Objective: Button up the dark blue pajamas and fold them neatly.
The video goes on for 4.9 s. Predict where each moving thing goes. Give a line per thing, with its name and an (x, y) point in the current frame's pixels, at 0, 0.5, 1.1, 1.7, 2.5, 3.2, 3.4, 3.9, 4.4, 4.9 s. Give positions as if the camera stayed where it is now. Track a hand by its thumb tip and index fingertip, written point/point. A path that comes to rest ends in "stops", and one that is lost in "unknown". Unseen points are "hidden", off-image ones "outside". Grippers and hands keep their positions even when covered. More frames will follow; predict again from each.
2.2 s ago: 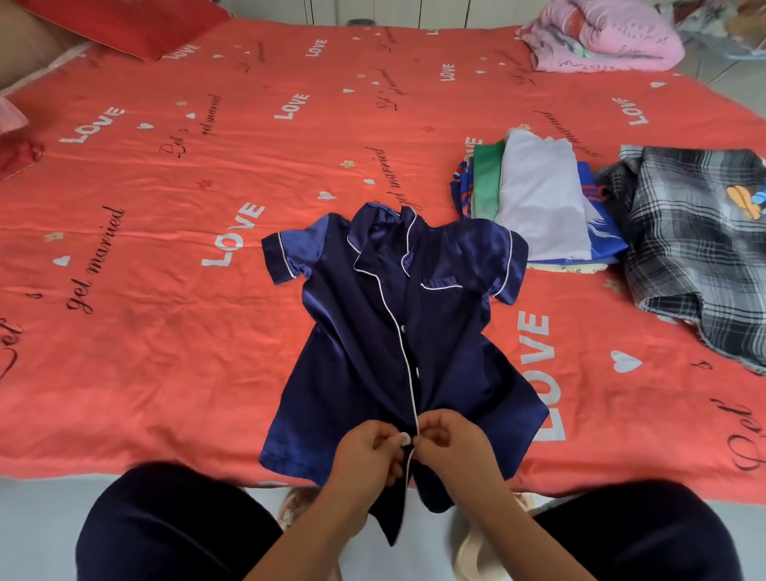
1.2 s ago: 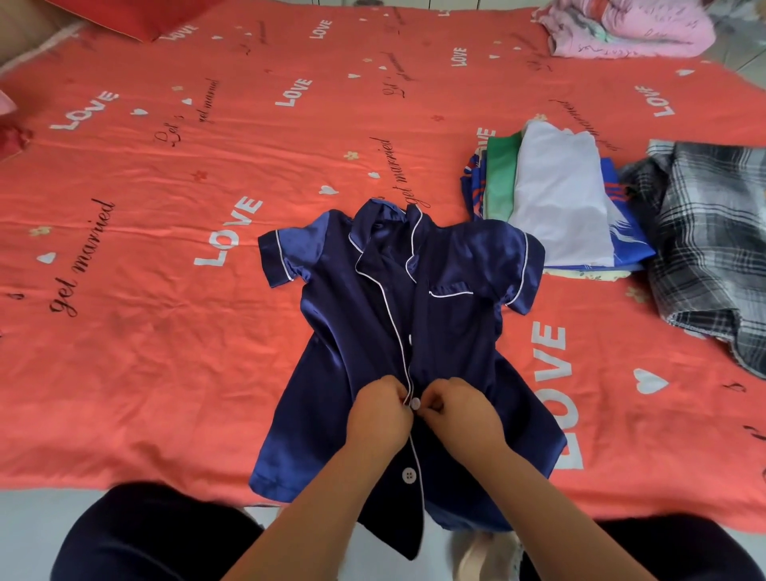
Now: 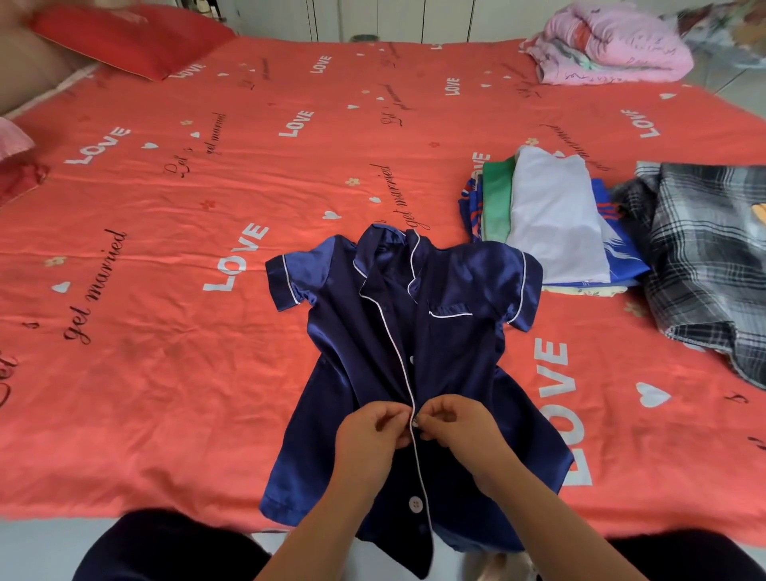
left hand: (404, 418)/(416, 413) (412, 418)/(417, 413) (409, 416)/(407, 424) (400, 357)/(398, 352) (396, 363)/(399, 359) (402, 363)/(404, 357) (404, 355)/(405, 347) (402, 358)/(411, 354) (403, 364)/(404, 363) (396, 308)/(394, 313)
right hand: (415, 418)/(415, 420) (414, 408)/(413, 415) (416, 421)/(419, 415) (424, 358)/(409, 340) (420, 369)/(426, 362) (433, 368)/(433, 370) (412, 358)/(414, 357) (408, 360)/(407, 358) (410, 364)/(407, 356) (417, 310)/(408, 304)

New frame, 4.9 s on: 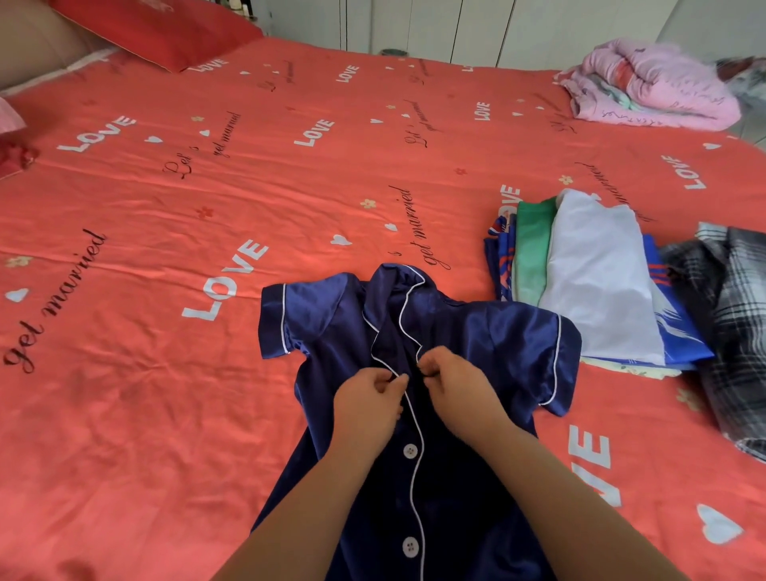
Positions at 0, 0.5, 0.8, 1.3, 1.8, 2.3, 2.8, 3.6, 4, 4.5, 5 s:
dark blue satin pajama top: (419, 461) (423, 460) (425, 455) (422, 441) (424, 442) (426, 446) (422, 449) (424, 449) (422, 445) (428, 408) (421, 385)
left hand: (406, 373)/(403, 378) (397, 384)/(399, 381) (401, 383)/(401, 382) (406, 375)/(404, 376) (412, 363)/(413, 355) (417, 367)/(419, 360) (409, 370)/(413, 358) (422, 368)/(427, 368) (419, 363)/(423, 372) (377, 306)/(384, 308) (344, 245)/(334, 247)
right hand: (431, 375)/(420, 365) (443, 402)/(453, 364) (457, 352)/(458, 364) (426, 365)/(434, 358) (417, 365)/(428, 369) (427, 360)/(434, 362) (419, 364)/(425, 365) (424, 359)/(424, 367) (427, 366)/(425, 357) (487, 332)/(479, 318) (491, 255)/(499, 257)

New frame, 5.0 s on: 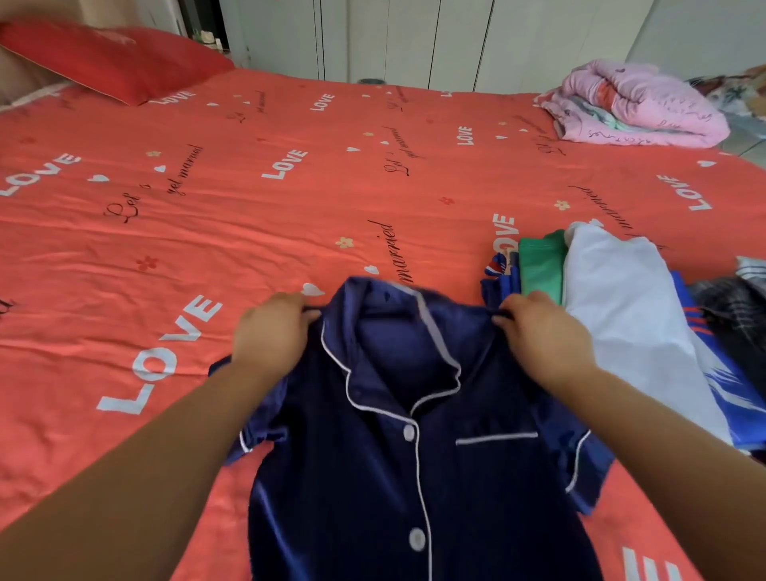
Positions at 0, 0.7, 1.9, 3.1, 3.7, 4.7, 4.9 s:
dark blue satin pajama top: (416, 491) (414, 554) outside (388, 540) (368, 540) (396, 488) (397, 439)
left hand: (310, 304)/(298, 306) (290, 543)/(274, 526) outside/(345, 541) (266, 420)/(227, 385) (249, 386)/(246, 363) (317, 340)/(307, 329) (306, 274)/(293, 269)
right hand: (495, 310)/(505, 310) outside outside (460, 462)/(444, 421) (465, 456)/(447, 424) (458, 360)/(463, 353) (470, 285)/(477, 284)

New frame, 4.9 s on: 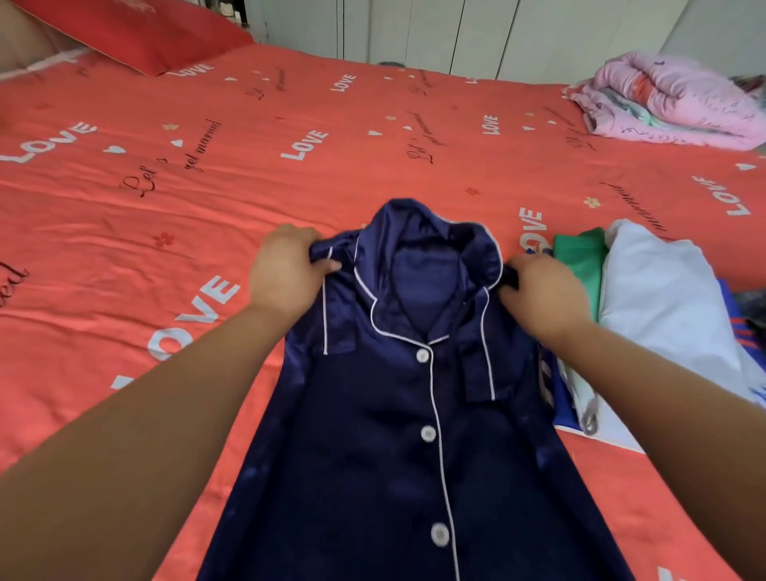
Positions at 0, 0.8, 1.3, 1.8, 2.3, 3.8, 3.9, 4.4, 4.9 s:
dark blue satin pajama top: (419, 437) outside outside outside outside (642, 340) (657, 338) (667, 333) (667, 333)
left hand: (331, 259)/(317, 252) outside outside outside outside/(228, 555) (628, 354)/(613, 292) (637, 348)/(618, 289) outside outside
right hand: (505, 281)/(511, 280) outside outside outside outside (672, 366)/(670, 327) (699, 378)/(688, 334) outside outside

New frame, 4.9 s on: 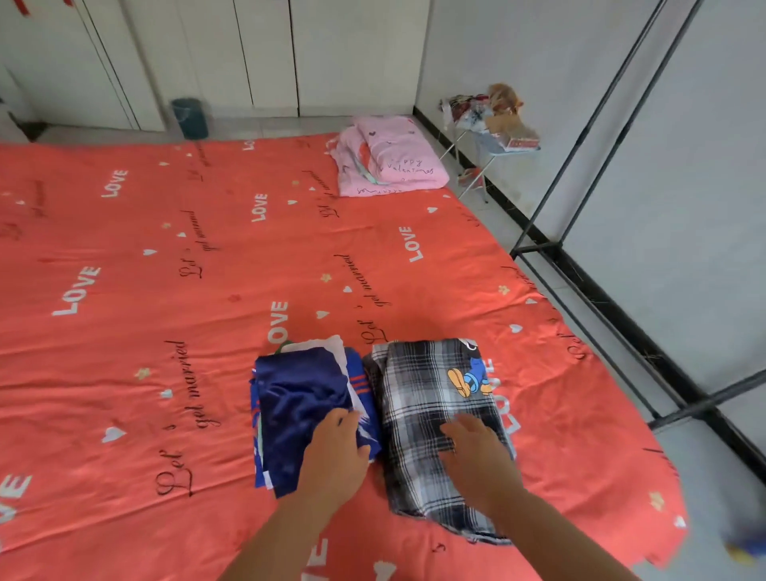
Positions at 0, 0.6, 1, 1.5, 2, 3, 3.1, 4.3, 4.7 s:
folded gray plaid clothes pile: (440, 431) (443, 429) (435, 438) (435, 440) (472, 397) (491, 371) (487, 375) (508, 352) (508, 352)
left hand: (363, 435)/(360, 404) (425, 415)/(402, 394) (429, 410)/(403, 399) (428, 408)/(411, 398) (479, 359)/(450, 358) (500, 313)/(481, 294) (496, 317)/(478, 299) (426, 374)/(408, 357) (309, 408)/(281, 390)
right hand: (442, 446)/(440, 418) (503, 412)/(496, 385) (472, 399)/(477, 366) (463, 399)/(467, 373) (509, 348)/(518, 312) (512, 314)/(507, 304) (508, 319)/(503, 309) (451, 362)/(442, 343) (372, 405)/(366, 378)

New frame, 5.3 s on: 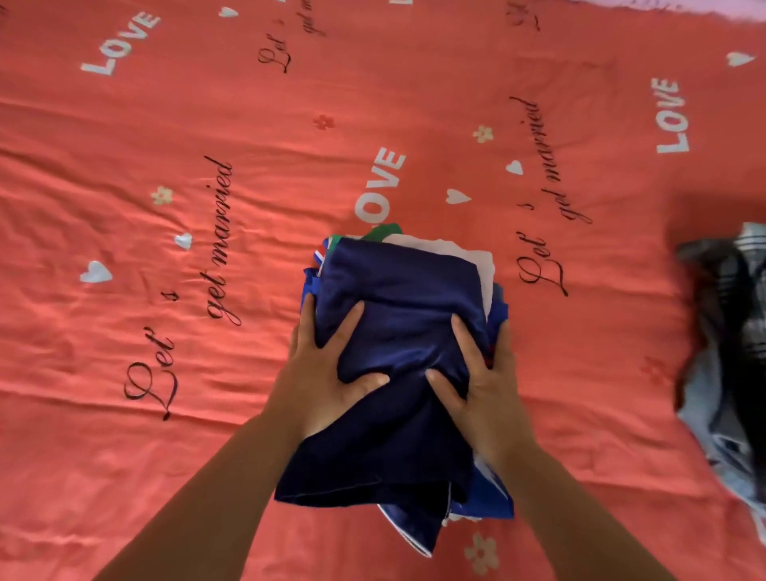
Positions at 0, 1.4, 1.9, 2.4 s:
dark blue satin pajama top: (393, 377) outside outside outside
stack of white, green and blue clothes: (479, 300) outside outside outside
left hand: (386, 378)/(355, 298) outside outside outside
right hand: (427, 373)/(456, 316) outside outside outside

